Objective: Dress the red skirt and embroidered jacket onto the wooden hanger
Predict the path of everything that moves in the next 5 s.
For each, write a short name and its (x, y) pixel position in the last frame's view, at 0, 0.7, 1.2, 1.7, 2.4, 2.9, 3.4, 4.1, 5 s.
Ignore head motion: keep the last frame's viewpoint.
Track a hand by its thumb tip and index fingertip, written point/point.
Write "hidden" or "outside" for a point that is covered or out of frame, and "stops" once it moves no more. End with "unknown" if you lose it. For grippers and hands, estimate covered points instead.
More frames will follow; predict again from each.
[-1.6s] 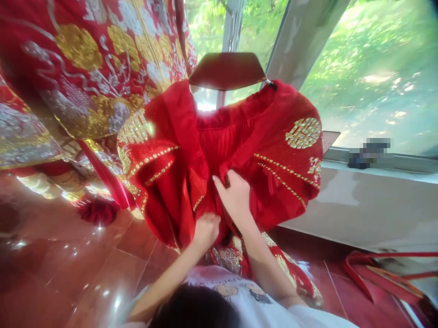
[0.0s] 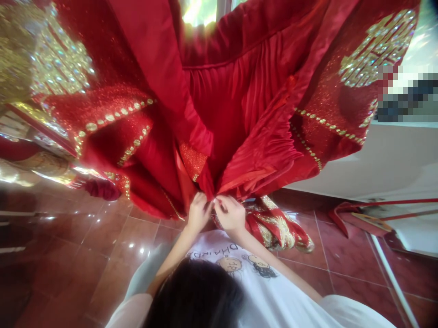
red skirt with gold trim: (219, 123) (219, 123) (217, 122) (218, 122) (215, 127) (216, 128) (216, 130) (239, 121) (253, 135)
left hand: (212, 199)/(214, 202) (207, 198)/(210, 204) (208, 195)/(209, 198) (208, 193)/(210, 201) (205, 190)/(208, 194) (205, 190)/(207, 192) (210, 182)/(208, 187) (150, 43)/outside (165, 59)/(159, 19)
right hand: (217, 200)/(215, 201) (210, 192)/(210, 200) (207, 189)/(207, 196) (209, 187)/(213, 198) (210, 180)/(206, 188) (217, 168)/(219, 171) (212, 170)/(214, 189) (434, 24)/outside unknown

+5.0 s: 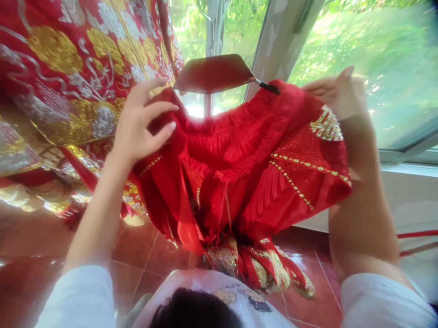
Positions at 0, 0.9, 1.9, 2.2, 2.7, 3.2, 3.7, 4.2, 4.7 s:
red skirt with gold trim: (229, 173) (214, 165) (206, 164) stops
left hand: (178, 132)/(177, 115) (201, 197)/(207, 189) (209, 183)/(209, 183) (201, 217)/(206, 218) (200, 215)/(202, 234) (187, 211)/(194, 204) (200, 193)/(186, 194) (142, 199)/(145, 197) (184, 205)/(188, 196)

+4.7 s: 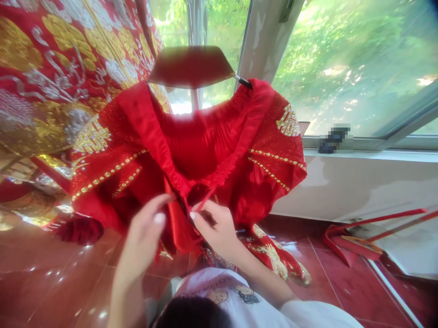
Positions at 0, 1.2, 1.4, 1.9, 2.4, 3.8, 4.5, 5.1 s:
red skirt with gold trim: (193, 169) (199, 173) (196, 174) (195, 178) (203, 178) (195, 177) (194, 180) (197, 181)
left hand: (174, 212)/(179, 202) (157, 152)/(144, 142) (184, 156)/(177, 150) (188, 147)/(185, 150) (163, 132)/(139, 134) (193, 149)/(192, 158) (185, 143)/(184, 143) (178, 137)/(175, 134)
right hand: (192, 214)/(191, 219) (229, 170)/(223, 174) (220, 161)/(217, 160) (217, 147)/(211, 149) (237, 133)/(235, 137) (203, 142)/(193, 148) (221, 136)/(223, 140) (222, 133)/(227, 132)

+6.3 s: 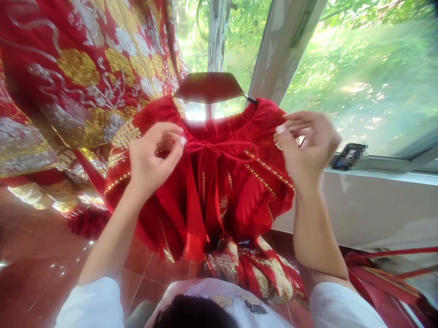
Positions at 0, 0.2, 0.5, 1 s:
red skirt with gold trim: (205, 178) (205, 178) (221, 173) (228, 175)
left hand: (180, 139)/(181, 133) (165, 123)/(157, 108) (160, 121)/(148, 137) (159, 125)/(157, 137)
right hand: (278, 127)/(279, 118) (285, 131)/(291, 112) (318, 111)/(309, 129) (319, 123)/(304, 122)

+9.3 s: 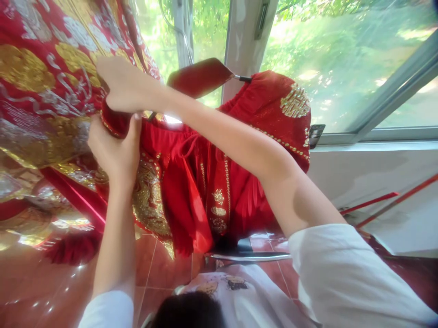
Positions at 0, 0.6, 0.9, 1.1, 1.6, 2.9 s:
red and gold embroidered jacket: (142, 187) (146, 189) (154, 185) (156, 181) stops
left hand: (134, 118)/(114, 117) (136, 105)/(130, 123) (151, 91)/(138, 104) (158, 100)/(148, 104) (161, 96)/(154, 107) unknown

